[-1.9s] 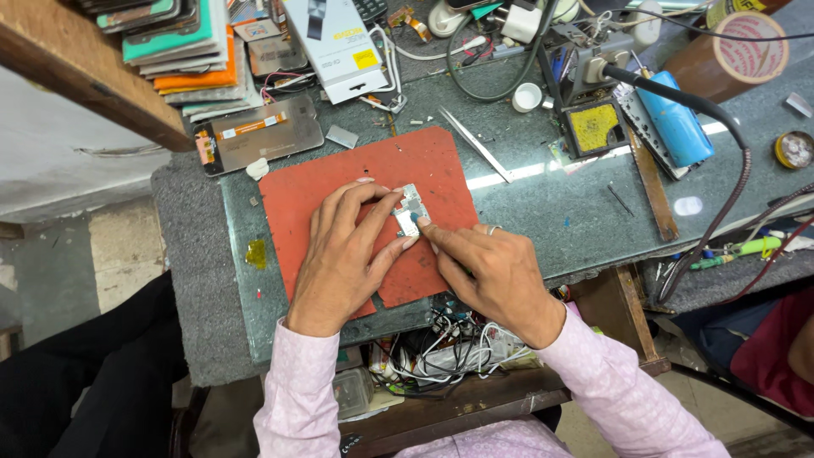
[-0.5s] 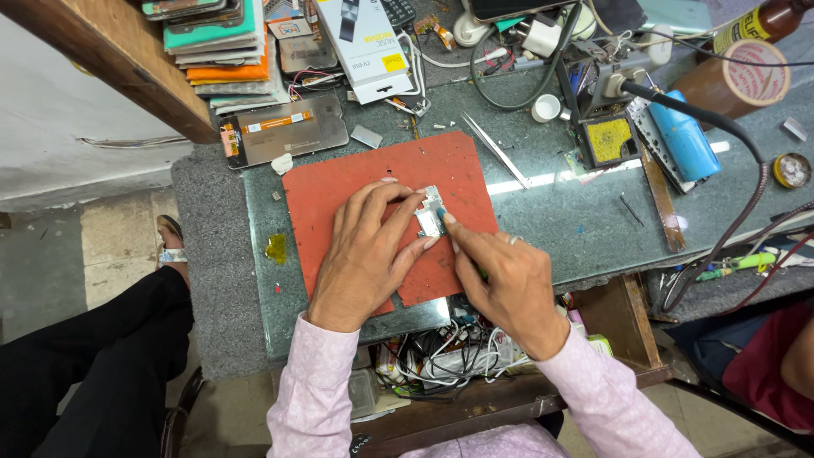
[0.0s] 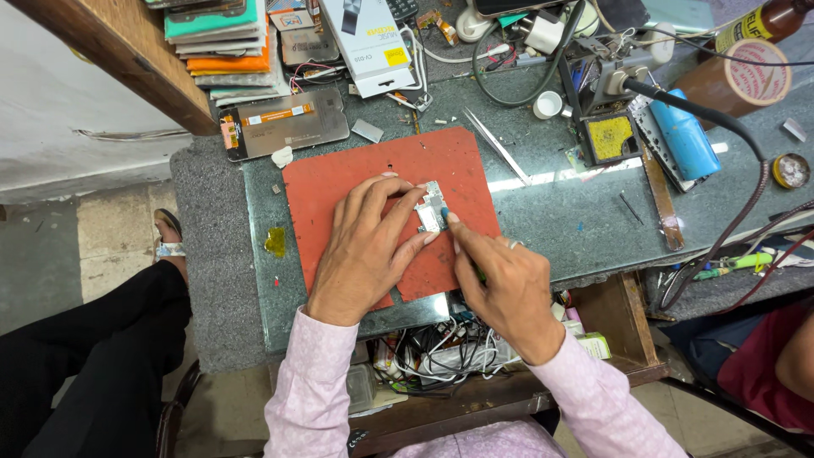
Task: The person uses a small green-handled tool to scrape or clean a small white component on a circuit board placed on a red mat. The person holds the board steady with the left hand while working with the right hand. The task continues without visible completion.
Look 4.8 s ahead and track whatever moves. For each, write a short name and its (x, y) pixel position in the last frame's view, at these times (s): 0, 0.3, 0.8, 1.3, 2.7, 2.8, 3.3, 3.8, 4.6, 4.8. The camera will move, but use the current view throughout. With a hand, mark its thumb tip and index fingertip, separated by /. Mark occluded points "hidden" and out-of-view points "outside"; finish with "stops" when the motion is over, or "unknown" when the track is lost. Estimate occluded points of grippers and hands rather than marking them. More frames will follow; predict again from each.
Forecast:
small green-handled tool with blue tip: (463, 243) (462, 241) (461, 238) (463, 238) (460, 232) (462, 238) (464, 233) (467, 226) (465, 211) (470, 221)
right hand: (459, 247)/(450, 217) (455, 242)/(446, 212) (453, 236)/(446, 208) (458, 236)/(449, 206) (451, 229)/(442, 204) (453, 237)/(445, 209) (457, 232)/(448, 204) (461, 227)/(448, 197) (461, 214)/(443, 185) (468, 225)/(449, 196)

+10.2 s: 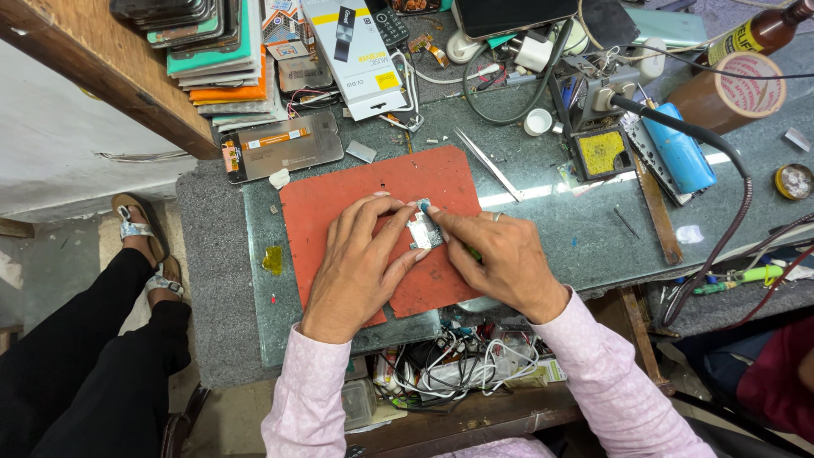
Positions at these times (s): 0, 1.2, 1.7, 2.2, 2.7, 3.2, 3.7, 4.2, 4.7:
small green-handled tool with blue tip: (454, 237) (456, 248) (457, 236) (458, 235) (460, 242) (464, 251) (465, 245) (466, 237) (462, 237)

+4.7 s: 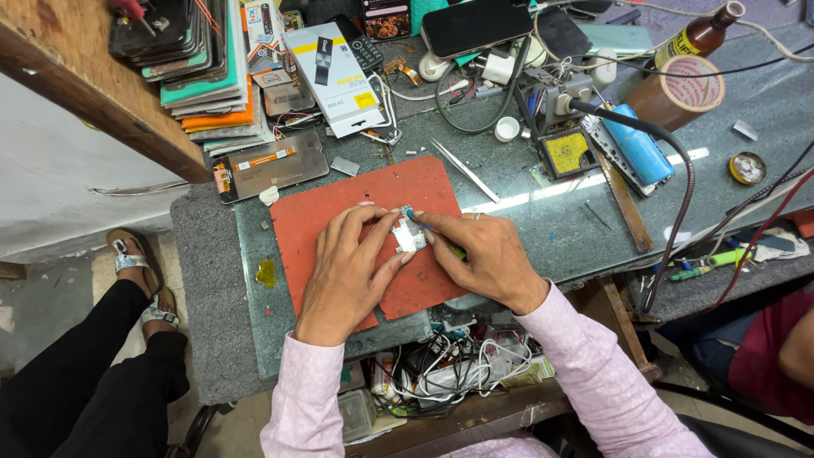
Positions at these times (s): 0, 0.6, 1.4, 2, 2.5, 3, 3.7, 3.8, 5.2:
small green-handled tool with blue tip: (440, 238) (450, 268) (434, 248) (438, 270) (438, 269) (435, 264) (428, 247) (433, 266) (433, 253)
right hand: (433, 238)/(417, 211) (444, 264)/(428, 236) (434, 256)/(417, 224) (432, 267)/(417, 241) (431, 266)/(414, 236) (433, 269)/(411, 234) (421, 246)/(404, 218) (430, 263)/(410, 231) (429, 254)/(411, 224)

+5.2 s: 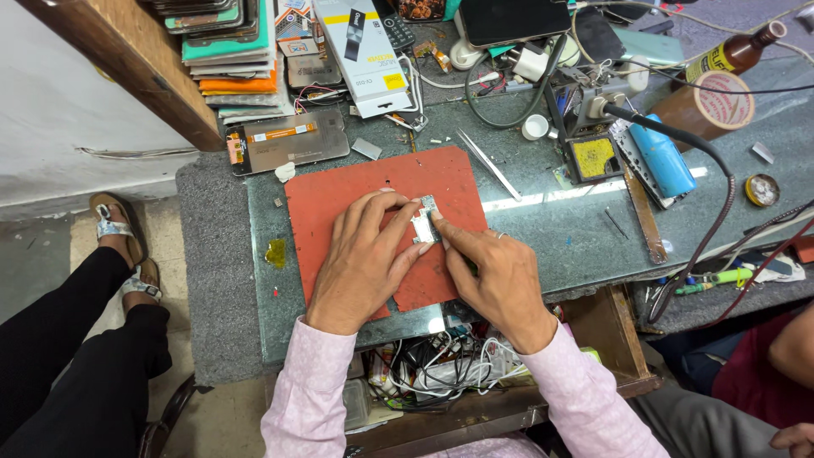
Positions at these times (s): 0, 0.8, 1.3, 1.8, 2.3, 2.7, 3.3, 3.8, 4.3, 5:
small green-handled tool with blue tip: (455, 247) (469, 273) (471, 273) (485, 198) (463, 209) (458, 211) (460, 220) (462, 217) (459, 216) (461, 222)
right hand: (451, 248)/(436, 215) (464, 267)/(447, 237) (462, 266)/(448, 236) (483, 200)/(475, 179) (489, 215)/(466, 203) (477, 220)/(451, 207) (473, 230)/(450, 220) (476, 222)/(456, 212) (477, 223)/(453, 212) (477, 226)/(453, 219)

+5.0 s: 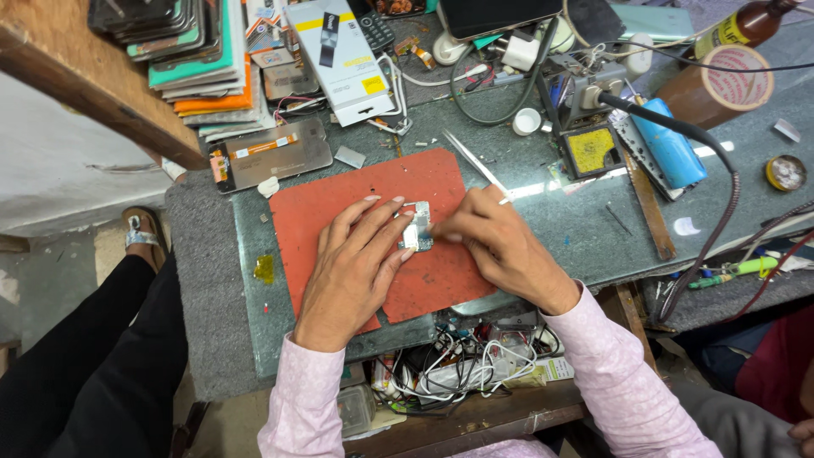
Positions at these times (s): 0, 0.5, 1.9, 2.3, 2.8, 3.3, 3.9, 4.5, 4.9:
small green-handled tool with blue tip: (445, 233) (452, 228) (442, 234) (440, 239) (440, 240) (441, 234) (435, 211) (438, 208) (435, 215)
right hand: (463, 235)/(436, 231) (469, 233)/(441, 224) (465, 236)/(437, 230) (458, 243)/(432, 239) (459, 243)/(432, 240) (460, 236)/(434, 230) (451, 213)/(432, 206) (457, 222)/(420, 200) (436, 229)/(417, 203)

